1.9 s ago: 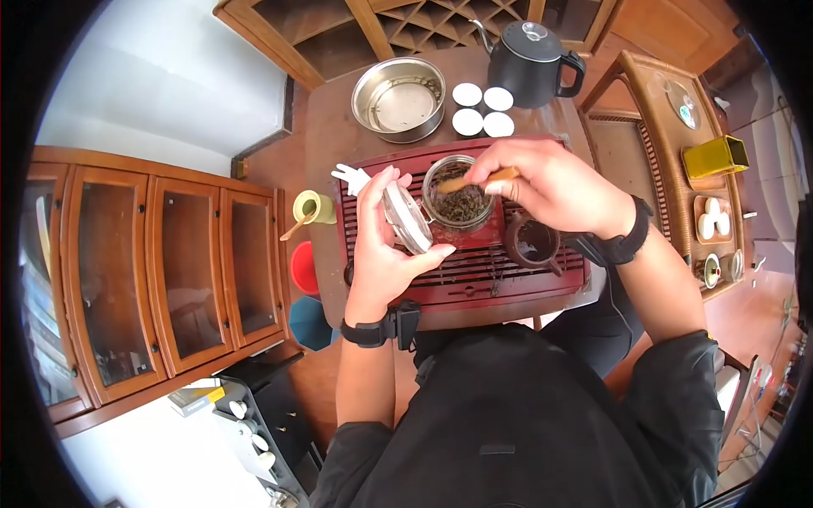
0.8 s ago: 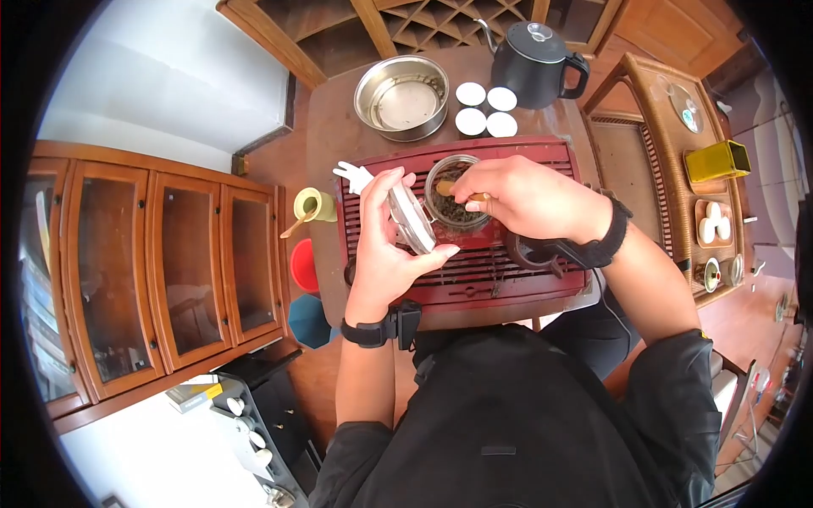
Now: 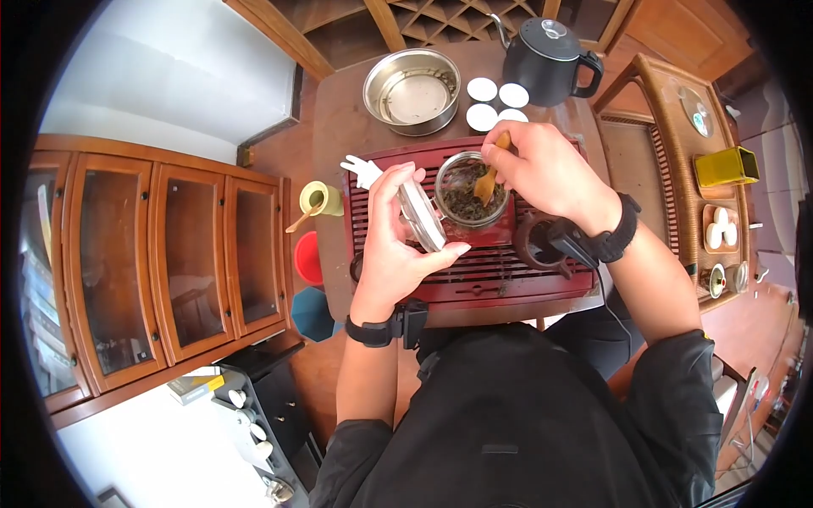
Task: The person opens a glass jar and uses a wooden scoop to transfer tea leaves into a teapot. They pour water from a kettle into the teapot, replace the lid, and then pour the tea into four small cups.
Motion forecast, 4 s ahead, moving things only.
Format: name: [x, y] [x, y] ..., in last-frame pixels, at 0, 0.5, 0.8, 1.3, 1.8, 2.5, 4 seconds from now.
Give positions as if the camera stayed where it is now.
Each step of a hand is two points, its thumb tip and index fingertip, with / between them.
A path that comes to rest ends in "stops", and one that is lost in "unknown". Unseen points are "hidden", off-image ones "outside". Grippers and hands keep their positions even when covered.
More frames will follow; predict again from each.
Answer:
wooden tea scoop: [492, 170] [478, 183] [474, 178] [487, 177] [503, 178] [502, 180] [493, 181]
right hand: [489, 150]/[494, 153] [472, 164]/[473, 173] [473, 160]/[473, 167] [505, 145]/[494, 154] [531, 148]/[518, 156] [530, 160]/[518, 162] [509, 159]/[496, 166]

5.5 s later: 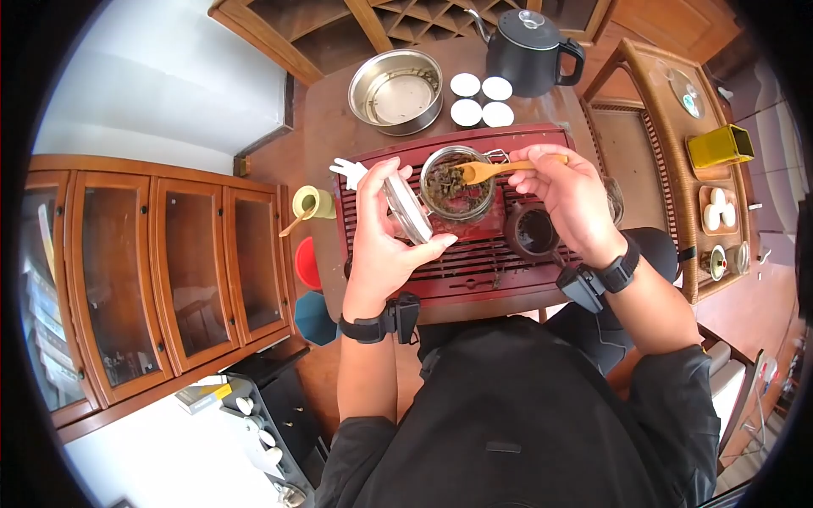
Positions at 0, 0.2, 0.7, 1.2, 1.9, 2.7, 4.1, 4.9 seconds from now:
wooden tea scoop: [506, 168] [508, 168] [508, 166] [498, 171] [465, 170] [477, 168] [590, 234] [582, 253]
right hand: [537, 152]/[523, 153] [542, 153]/[526, 153] [540, 154]/[524, 152] [520, 164]/[507, 164] [469, 164]/[469, 168] [518, 136]/[504, 144] [625, 242]/[614, 236] [604, 281]/[601, 274]

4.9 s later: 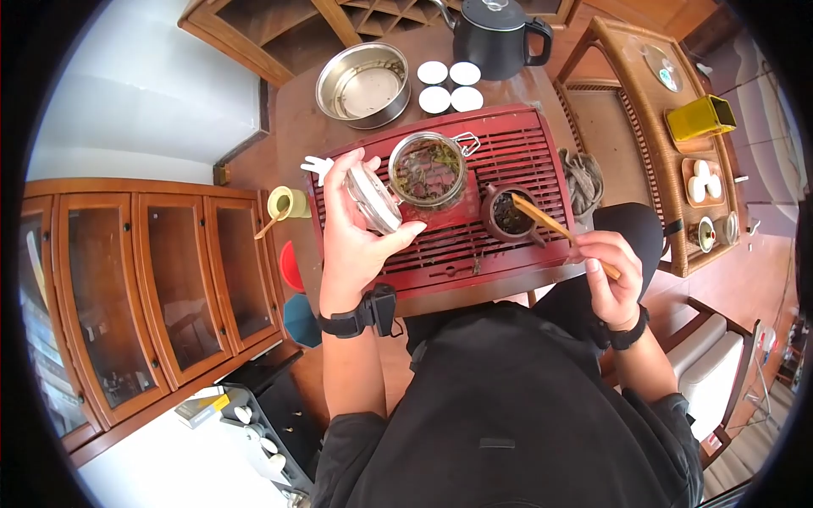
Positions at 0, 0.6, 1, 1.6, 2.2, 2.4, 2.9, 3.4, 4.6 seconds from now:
wooden tea scoop: [560, 230] [562, 223] [552, 216] [568, 216] [552, 245] [555, 244] [483, 169] [455, 145] [440, 169]
right hand: [586, 258]/[582, 251] [591, 236]/[581, 226] [577, 221]/[567, 209] [605, 228]/[597, 219] [573, 275]/[571, 267] [579, 270]/[577, 261] [506, 175]/[500, 166] [466, 135]/[462, 136] [451, 185]/[448, 169]

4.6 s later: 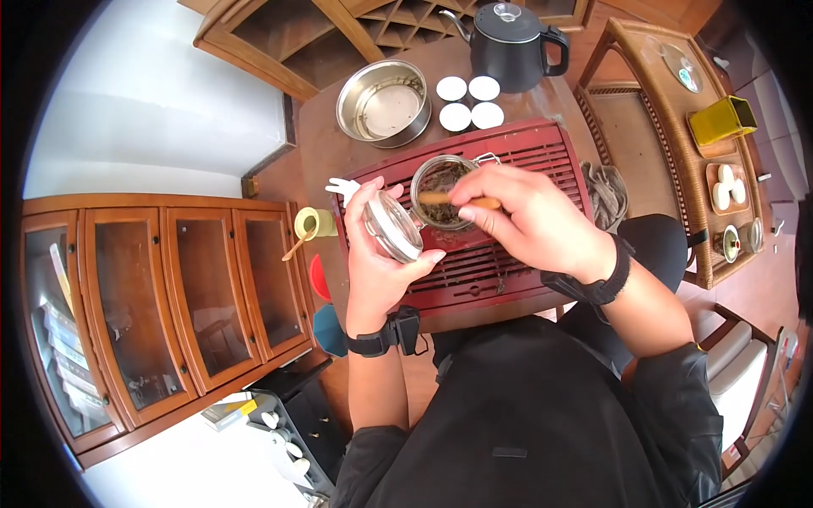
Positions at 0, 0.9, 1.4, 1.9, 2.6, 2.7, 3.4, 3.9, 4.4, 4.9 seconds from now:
wooden tea scoop: [457, 199] [469, 192] [471, 204] [464, 183] [452, 189] [458, 177] [444, 190] [455, 180] [454, 166] [448, 180]
right hand: [469, 215]/[466, 198] [488, 209]/[475, 186] [491, 212]/[469, 181] [471, 193]/[461, 166] [458, 204]/[445, 182] [459, 190]/[452, 168] [451, 206]/[443, 183] [453, 191]/[458, 178] [448, 151]/[450, 147] [437, 158]/[447, 165]

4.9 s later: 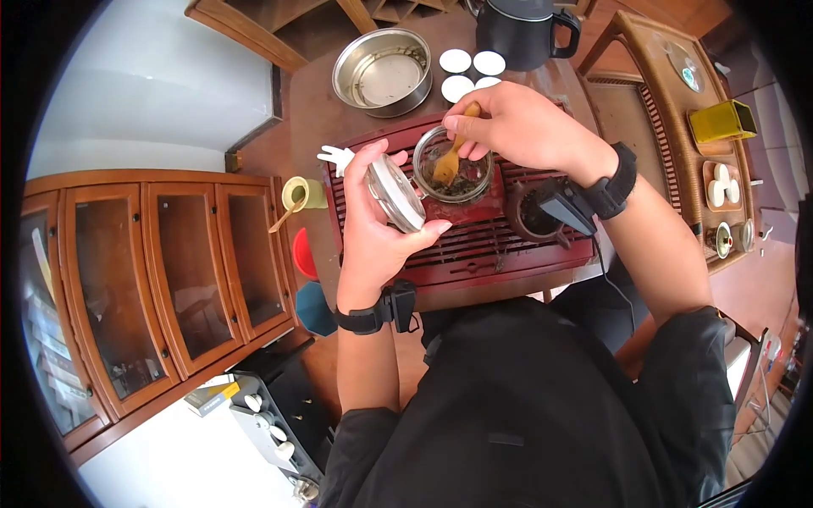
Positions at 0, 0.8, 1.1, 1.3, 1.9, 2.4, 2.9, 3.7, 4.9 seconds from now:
wooden tea scoop: [456, 149] [469, 142] [476, 138] [470, 149] [473, 142] [465, 161] [471, 137] [473, 124] [457, 140]
right hand: [447, 124]/[454, 133] [486, 97]/[476, 112] [474, 110]/[476, 120] [465, 119]/[465, 131] [494, 98]/[483, 112] [458, 141]/[459, 144] [463, 113]/[469, 117] [485, 90]/[477, 104] [463, 112]/[457, 125]

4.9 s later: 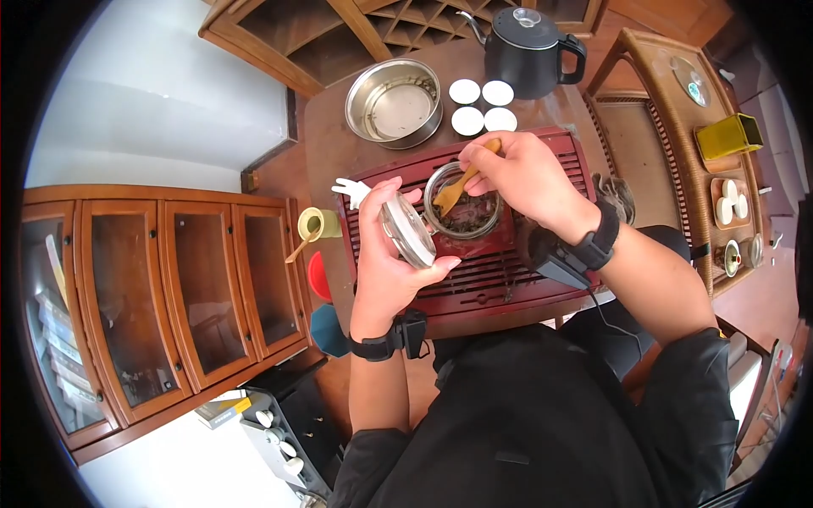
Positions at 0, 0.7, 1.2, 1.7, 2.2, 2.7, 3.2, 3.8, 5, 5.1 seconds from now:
wooden tea scoop: [465, 179] [499, 159] [560, 164] [613, 246] [607, 250] [596, 251] [592, 252] [588, 257] [599, 272] [592, 280]
right hand: [470, 151]/[465, 163] [530, 123]/[514, 131] [614, 135]/[591, 136] [656, 235]/[639, 228] [645, 251]/[631, 241] [622, 249]/[612, 239] [617, 252]/[608, 242] [612, 267]/[604, 254] [623, 301]/[618, 294] [618, 305]/[609, 296]

